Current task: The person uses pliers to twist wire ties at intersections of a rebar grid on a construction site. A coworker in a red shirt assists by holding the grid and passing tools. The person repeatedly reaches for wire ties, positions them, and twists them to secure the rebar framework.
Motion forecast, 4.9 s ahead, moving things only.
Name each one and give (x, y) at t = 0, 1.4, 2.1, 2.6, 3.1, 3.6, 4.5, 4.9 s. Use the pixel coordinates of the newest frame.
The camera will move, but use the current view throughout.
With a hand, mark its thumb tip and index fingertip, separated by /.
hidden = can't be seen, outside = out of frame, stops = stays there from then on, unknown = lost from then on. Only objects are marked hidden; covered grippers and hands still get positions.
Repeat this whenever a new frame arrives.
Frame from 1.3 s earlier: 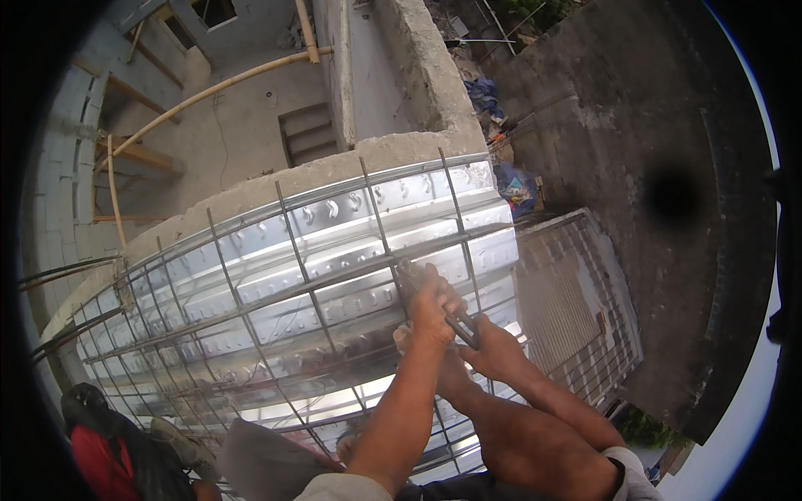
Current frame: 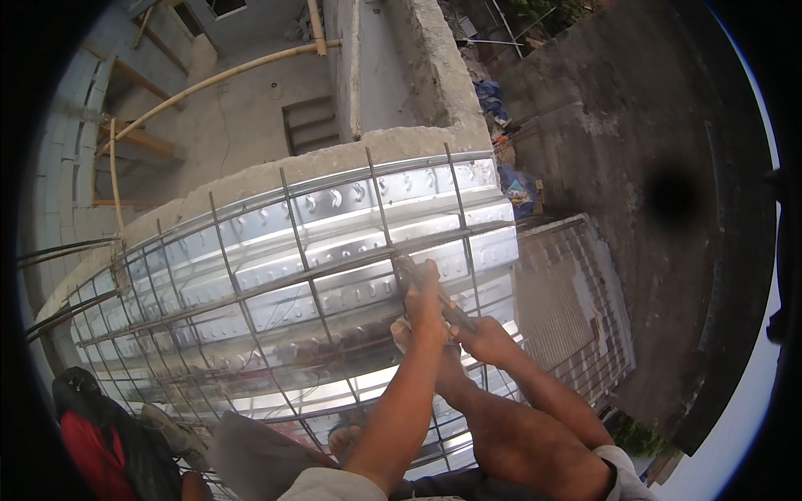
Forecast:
metal tying pliers: (435, 296) (448, 292) (437, 291) (431, 299) (441, 281) (441, 244) (402, 281) (420, 287)
thin tie wire: hidden hidden hidden hidden (351, 291) (356, 313) (293, 321) (299, 323)
left hand: (425, 263)/(435, 279) (420, 248)/(437, 269) (425, 257)/(435, 272) (423, 261)/(428, 268) (419, 269)/(422, 271) (421, 280)/(425, 278) (350, 276)/(357, 279) (320, 288)/(320, 286)
right hand: (451, 333)/(460, 341) (476, 326)/(483, 317) (449, 330)/(466, 324) (441, 341)/(455, 328) (447, 319)/(439, 303) (445, 288)/(436, 276) (412, 285)/(406, 275) (401, 254)/(395, 250)

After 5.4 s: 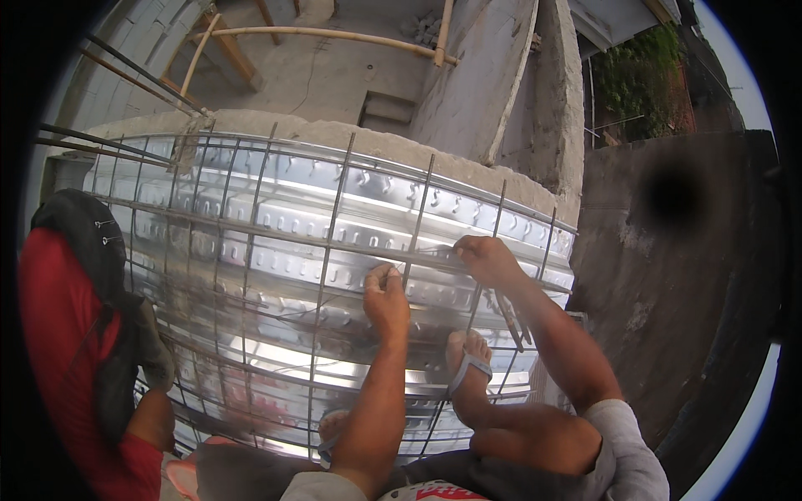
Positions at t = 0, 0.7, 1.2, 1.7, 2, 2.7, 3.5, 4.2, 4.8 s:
metal tying pliers: (508, 309) (508, 309) (508, 309) (508, 309) (508, 309) (508, 309) (508, 309) (509, 300) (454, 316)
thin tie wire: (376, 276) (365, 272) (357, 276) (353, 278) (360, 284) (367, 283) (371, 278) (340, 274) (335, 284)
left hand: (391, 270)/(389, 268) (385, 267)/(385, 266) (383, 267)/(383, 267) (372, 260)/(379, 262) (381, 267)/(386, 265) (401, 264)/(402, 267) (408, 263)/(415, 281) (410, 263)/(402, 267) (408, 273)/(401, 274)
right hand: (461, 251)/(458, 250) (456, 227)/(452, 227) (446, 233)/(453, 222) (427, 222)/(425, 222) (436, 237)/(435, 237) (433, 288)/(420, 276) (431, 324)/(416, 300) (515, 322)/(517, 300) (455, 343)/(441, 322)

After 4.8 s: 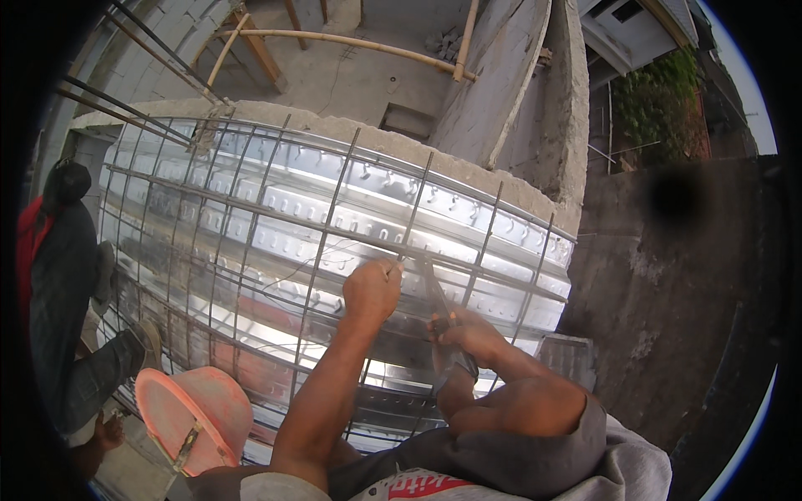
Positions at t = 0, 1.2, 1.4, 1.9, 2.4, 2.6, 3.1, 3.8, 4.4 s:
thin tie wire: (326, 263) (330, 261) (335, 246) stops
left hand: (401, 265)/(394, 267) (420, 265)/(424, 278) (435, 274)/(446, 281) (443, 265)/(445, 280) (430, 260)/(443, 285) (429, 257)/(437, 282) (433, 261)/(444, 285) (423, 265)/(437, 279) (422, 265)/(438, 286)
right hand: (441, 339)/(430, 318) (446, 295)/(427, 329) (442, 308)/(426, 346) (456, 337)/(467, 338) (450, 349)/(465, 347) (444, 351)/(453, 350) (451, 353)/(474, 347) (447, 342)/(437, 349) (442, 348)/(443, 358)

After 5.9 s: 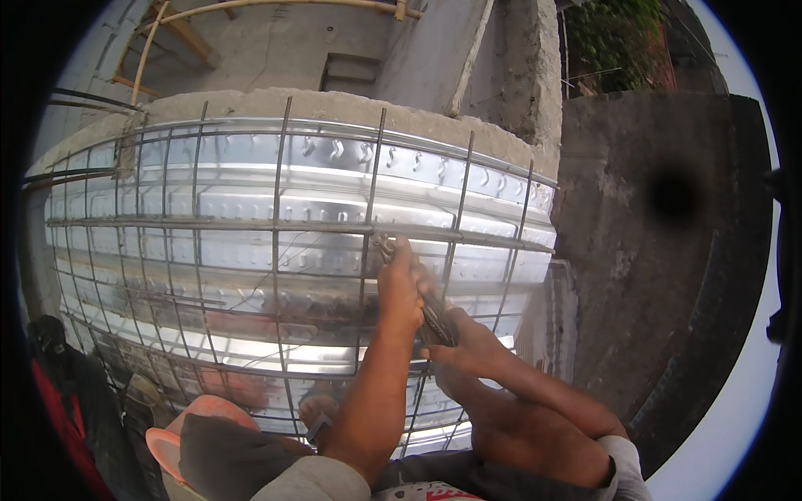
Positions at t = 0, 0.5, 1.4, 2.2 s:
metal tying pliers: (425, 298) (421, 293) (426, 290) (402, 301)
left hand: (396, 238)/(410, 263) (395, 242)/(418, 255) (414, 231)/(420, 246) (371, 300)/(377, 293)
right hand: (429, 341)/(446, 323) (427, 326)/(438, 315) (436, 325)/(429, 330) (422, 343)/(419, 319)

